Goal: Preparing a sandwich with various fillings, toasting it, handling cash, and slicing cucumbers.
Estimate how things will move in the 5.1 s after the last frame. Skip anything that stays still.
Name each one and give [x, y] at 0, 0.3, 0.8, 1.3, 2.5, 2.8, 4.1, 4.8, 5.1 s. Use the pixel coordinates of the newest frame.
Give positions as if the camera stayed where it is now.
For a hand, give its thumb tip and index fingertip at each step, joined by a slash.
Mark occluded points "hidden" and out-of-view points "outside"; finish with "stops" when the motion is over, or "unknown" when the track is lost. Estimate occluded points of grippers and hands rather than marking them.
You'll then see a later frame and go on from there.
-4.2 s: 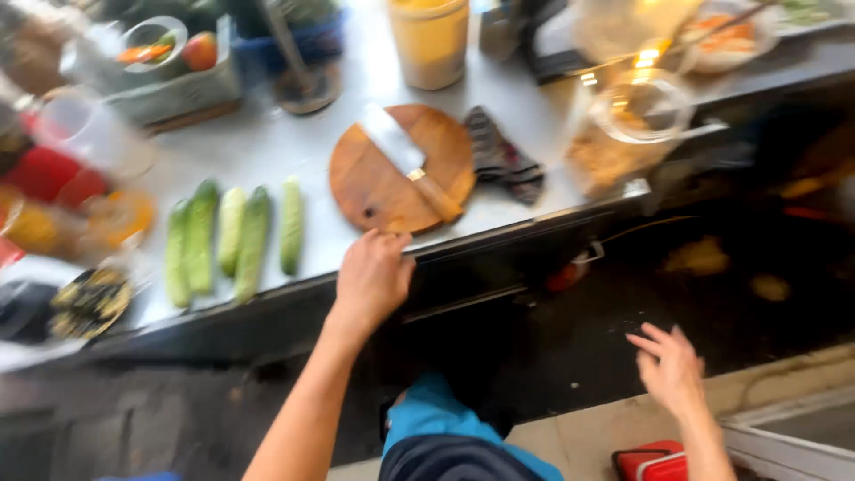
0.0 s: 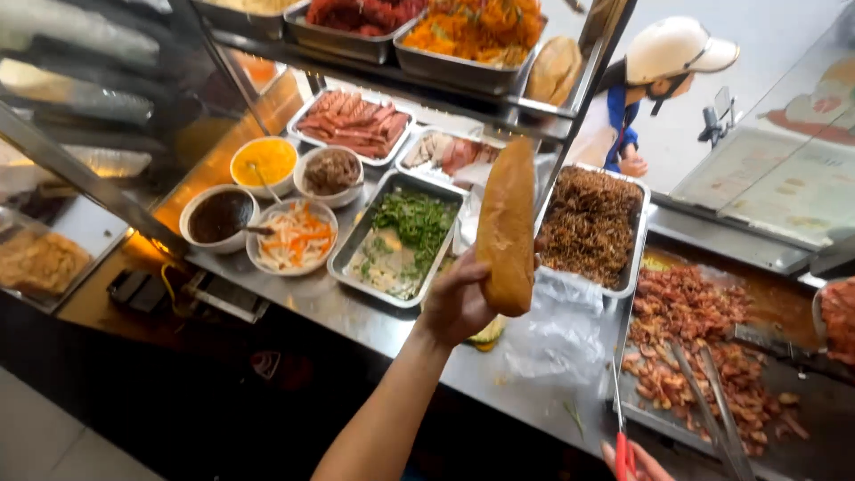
baguette roll: [508, 224] [440, 272] [392, 260] [401, 275] [413, 329] [434, 338] [354, 285] [230, 208] [197, 202]
red-handled scissors: [621, 438] [569, 422] [447, 417] [428, 380] [549, 386] [570, 369] stops
left hand: [490, 259]/[512, 219] [411, 253]/[455, 259] [364, 239]/[378, 223] [375, 263]/[383, 248] [396, 316]/[410, 313] [424, 360]/[434, 315] [334, 323]/[346, 279] [239, 231]/[210, 208] [208, 228]/[168, 198]
right hand: [603, 453]/[623, 447] [553, 442]/[546, 422] [437, 431]/[418, 425] [414, 393]/[408, 397] [528, 390]/[559, 386] [516, 374]/[530, 354] [357, 316]/[369, 259] [262, 225]/[264, 174] [230, 204]/[231, 177]

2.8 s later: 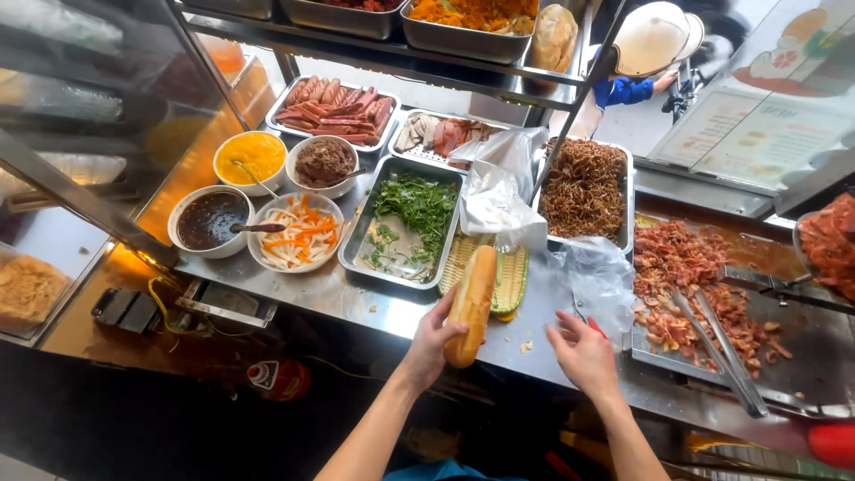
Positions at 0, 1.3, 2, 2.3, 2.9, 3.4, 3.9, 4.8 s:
baguette roll: [470, 306] [388, 263] [243, 198] [200, 196] [164, 194] [164, 196] [165, 159] [169, 160]
metal butter spoon: [256, 182] [256, 182] [256, 182] [256, 182] [247, 152] [254, 167] [234, 182] [242, 164]
left hand: [469, 326]/[462, 285] [372, 303]/[378, 258] [265, 218]/[221, 199] [220, 222]/[167, 194] [192, 227]/[142, 193] [190, 226]/[137, 191] [196, 198]/[131, 146] [201, 204]/[134, 152]
right hand: [548, 331]/[555, 311] [393, 293]/[398, 236] [278, 213]/[270, 160] [235, 195]/[230, 168] [238, 147]/[237, 145] [249, 149]/[244, 154] [241, 194]/[227, 186] [251, 166]/[251, 148]

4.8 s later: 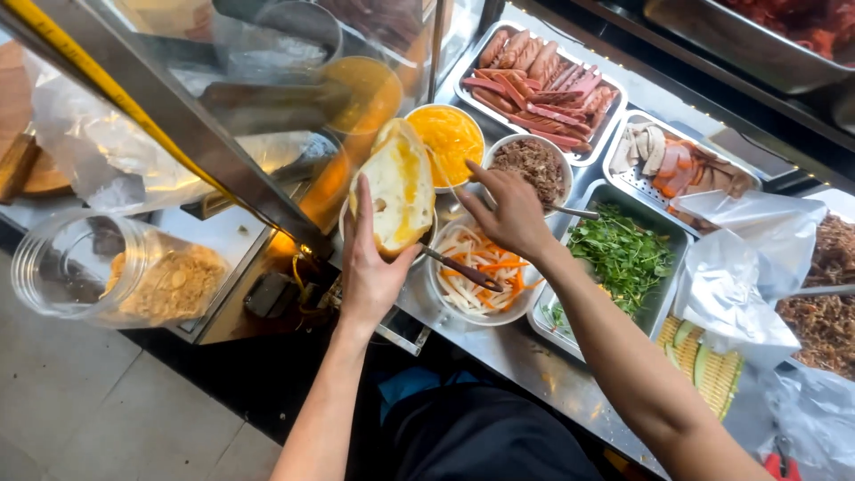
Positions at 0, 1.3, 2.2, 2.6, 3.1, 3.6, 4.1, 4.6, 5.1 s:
baguette roll: [394, 187] [452, 201] [498, 202] [463, 181] [461, 190] [625, 272] [682, 316] [637, 333] [594, 258]
metal pâté spoon: [566, 210] [568, 212] [563, 164] [507, 273] [557, 203] [552, 205] [552, 205] [552, 205] hidden
metal tongs: outside outside outside outside outside outside outside [763, 319] [657, 194]
left hand: [417, 249]/[359, 172] [469, 259]/[418, 181] [493, 269]/[472, 174] [466, 248]/[441, 157] [469, 261]/[431, 173] [609, 330]/[590, 245] [685, 371]/[643, 302] [650, 386]/[595, 310] [609, 309]/[558, 234]
right hand: [472, 196]/[475, 167] [598, 216]/[583, 210] [601, 176]/[585, 169] [547, 302]/[536, 293] [585, 207]/[577, 204] [817, 409]/[812, 400] outside [769, 355]/[779, 332] [650, 208]/[661, 198]

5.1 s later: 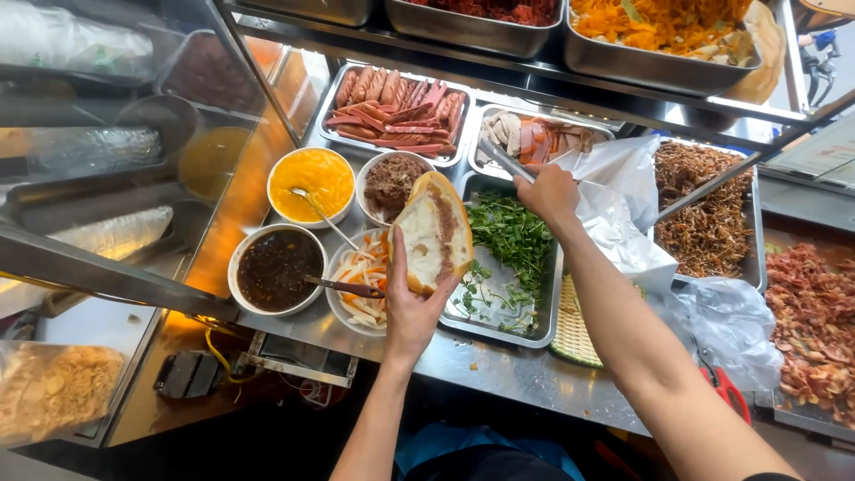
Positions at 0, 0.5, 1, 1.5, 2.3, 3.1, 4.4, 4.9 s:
baguette roll: [433, 234] [457, 189] [455, 185] [470, 169] [474, 169] [332, 188] [310, 167] [341, 173]
metal tongs: [512, 166] [513, 182] [558, 145] [584, 150] [563, 187] [415, 127] [351, 135] [369, 189]
pale pork roll slice: [489, 144] [463, 168] [458, 165] [473, 154] [472, 155] [320, 152] [299, 135] [299, 172]
red-edged ham slice: hidden hidden [531, 128] [476, 169] [478, 171] [334, 177] [312, 159] [317, 198]
brown meat slice: hidden hidden hidden hidden [494, 150] [342, 209] [319, 188] [364, 203]
pink sausage strip: hidden hidden hidden hidden hidden [389, 126] [315, 107] [328, 172]
left hand: [459, 276]/[397, 223] [485, 228]/[423, 174] [483, 223]/[421, 175] [499, 203]/[433, 162] [504, 208]/[439, 166] [369, 221]/[289, 184] [343, 202]/[273, 160] [384, 215]/[305, 172]
right hand: [509, 179]/[519, 168] [519, 214]/[531, 196] [559, 170]/[569, 159] [581, 188]/[592, 171] [568, 225]/[575, 206] [449, 146]/[442, 128] [406, 167]/[421, 149] [415, 235]/[423, 203]

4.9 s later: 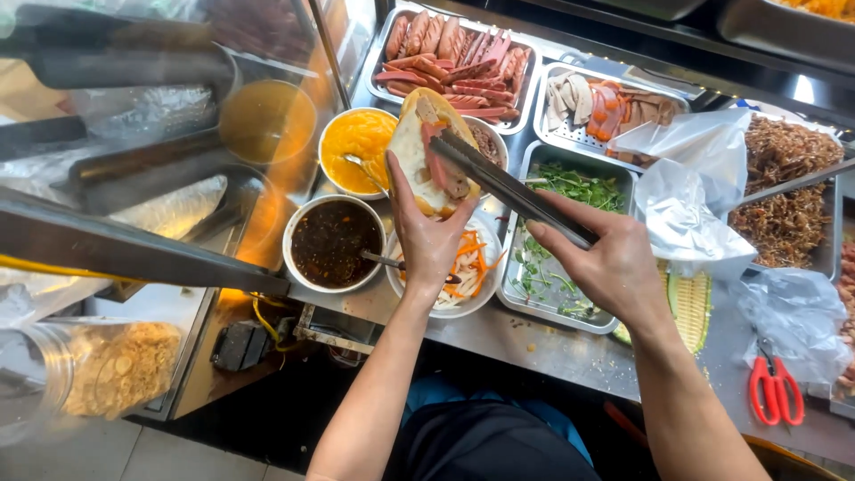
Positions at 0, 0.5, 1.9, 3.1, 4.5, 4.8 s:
baguette roll: [430, 151] [409, 248] [686, 260] outside outside [843, 334]
metal tongs: [514, 190] [739, 414] outside outside outside outside
pale pork roll slice: [387, 150] [395, 204] hidden hidden hidden hidden
red-edged ham slice: [405, 180] [419, 235] [703, 260] hidden hidden hidden
brown meat slice: [454, 187] [436, 274] [680, 296] hidden outside [848, 371]
pink sausage strip: [433, 155] [411, 254] [692, 265] outside outside outside
left hand: [476, 202]/[389, 149] [465, 289]/[361, 261] [687, 332]/[641, 229] outside outside/[854, 305] outside/[784, 312]
right hand: [526, 231]/[534, 194] [604, 296]/[604, 259] [742, 347]/[766, 336] outside outside outside

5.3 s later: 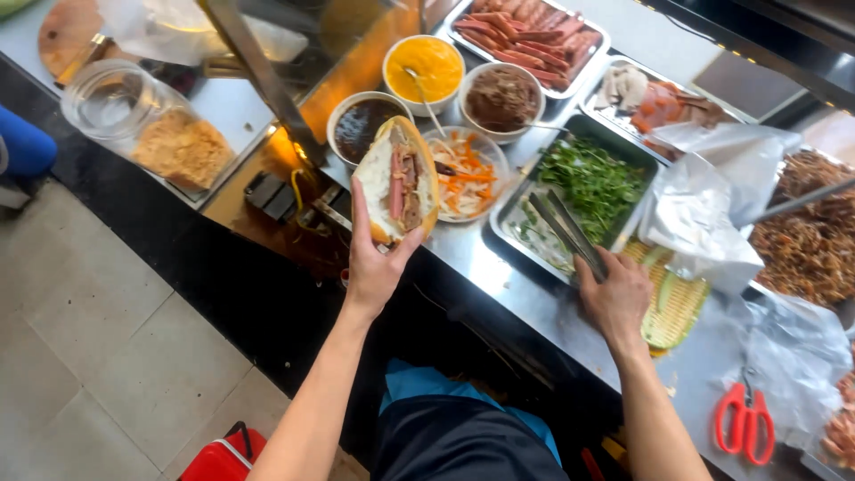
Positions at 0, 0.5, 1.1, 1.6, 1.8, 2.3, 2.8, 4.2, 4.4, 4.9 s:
baguette roll: [397, 180] [283, 157] [295, 155] [332, 113] [329, 102] [309, 111] [307, 121] outside outside outside
metal tongs: [570, 234] [240, 93] [240, 93] [240, 93] [240, 93] [240, 93] [240, 93] [240, 93] hidden hidden
wooden-handled sauce ladle: [442, 168] [379, 135] [389, 96] [398, 86] [392, 108] [375, 59] [390, 92] hidden hidden hidden
brown meat slice: [412, 211] [297, 185] [309, 179] [349, 133] [343, 135] [325, 140] [321, 148] hidden hidden hidden
pink sausage strip: [395, 187] [282, 163] [295, 159] [331, 113] [326, 113] [308, 113] [306, 124] hidden hidden hidden
left hand: [424, 235]/[352, 180] [311, 204]/[251, 157] [322, 197]/[264, 149] [366, 154]/[296, 104] [367, 142]/[297, 92] [342, 168]/[268, 100] [335, 168]/[269, 111] outside outside outside
right hand: [579, 265]/[597, 252] [404, 135]/[419, 136] [438, 94]/[437, 95] [463, 84]/[466, 89] [460, 108]/[461, 113] [449, 85]/[454, 84] [452, 119]/[453, 119] outside outside outside

